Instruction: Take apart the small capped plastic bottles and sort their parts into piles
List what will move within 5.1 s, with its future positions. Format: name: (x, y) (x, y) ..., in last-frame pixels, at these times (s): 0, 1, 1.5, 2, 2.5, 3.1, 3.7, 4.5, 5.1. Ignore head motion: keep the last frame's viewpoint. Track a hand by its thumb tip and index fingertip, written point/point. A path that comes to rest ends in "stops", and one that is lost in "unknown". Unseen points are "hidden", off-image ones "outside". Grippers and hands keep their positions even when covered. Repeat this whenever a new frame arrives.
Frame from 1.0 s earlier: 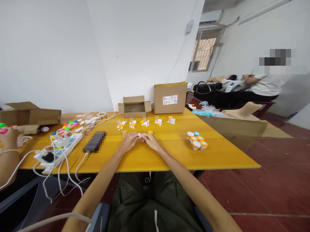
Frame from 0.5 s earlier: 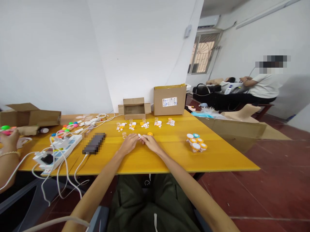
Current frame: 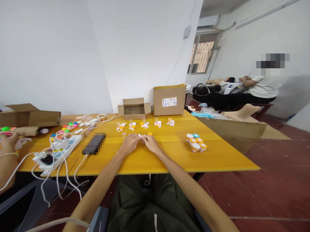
orange bottle cap ring: (150, 134) (150, 134) (150, 134) (150, 134) (150, 134) (150, 134) (148, 135) (147, 137) (144, 137)
left hand: (138, 139)/(140, 142) (138, 138)/(139, 143) (138, 139)/(139, 143) (138, 139)/(139, 142) (137, 138)/(140, 137) (135, 140)/(138, 136) (135, 139)/(140, 137) stops
right hand: (140, 137)/(140, 143) (140, 139)/(140, 143) (141, 139)/(139, 143) (142, 139)/(140, 143) (143, 138)/(141, 141) (143, 140)/(140, 142) (148, 137)/(145, 133) (146, 139)/(143, 136) (141, 138)/(142, 137)

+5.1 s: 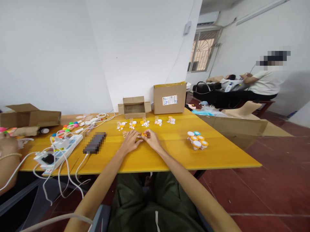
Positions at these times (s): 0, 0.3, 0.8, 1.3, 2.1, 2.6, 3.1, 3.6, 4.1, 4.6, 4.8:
right hand: (142, 137)/(142, 136) (137, 139)/(140, 139) (138, 139)/(140, 141) (139, 140)/(140, 142) (138, 140)/(140, 142) (140, 135)/(141, 138) (146, 137)/(143, 137) (142, 139)/(140, 140) stops

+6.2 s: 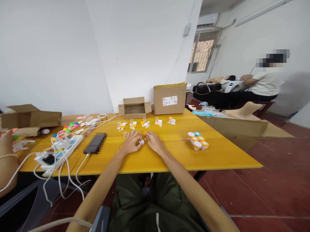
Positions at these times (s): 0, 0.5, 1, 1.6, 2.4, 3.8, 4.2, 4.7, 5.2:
right hand: (146, 138)/(141, 137) (145, 140)/(141, 140) (144, 141)/(141, 143) (144, 142)/(142, 143) (145, 141)/(142, 142) (143, 143)/(140, 141) (142, 143)/(140, 141) (141, 142)/(140, 140) (141, 141)/(139, 138)

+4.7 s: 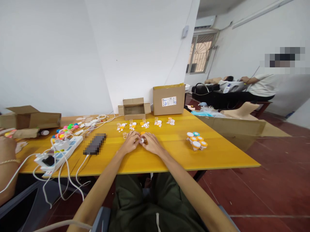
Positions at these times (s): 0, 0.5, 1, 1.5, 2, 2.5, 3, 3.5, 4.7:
right hand: (141, 143)/(139, 140) (141, 141)/(139, 139) (141, 140)/(140, 138) (148, 138)/(145, 139) (142, 140)/(141, 141) (142, 141)/(141, 144) (142, 140)/(141, 143) (141, 138)/(139, 141) (143, 140)/(140, 142)

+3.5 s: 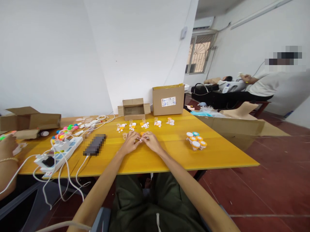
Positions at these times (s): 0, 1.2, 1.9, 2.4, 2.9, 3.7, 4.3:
left hand: (141, 141)/(141, 142) (142, 142)/(141, 143) (141, 142)/(141, 143) (139, 142)/(141, 143) (140, 143)/(143, 144) (141, 143)/(143, 141) (131, 137)/(137, 135)
right hand: (141, 138)/(139, 141) (142, 140)/(140, 142) (143, 139)/(141, 141) (143, 140)/(141, 143) (144, 138)/(141, 141) (144, 136)/(140, 134) (142, 137)/(139, 137)

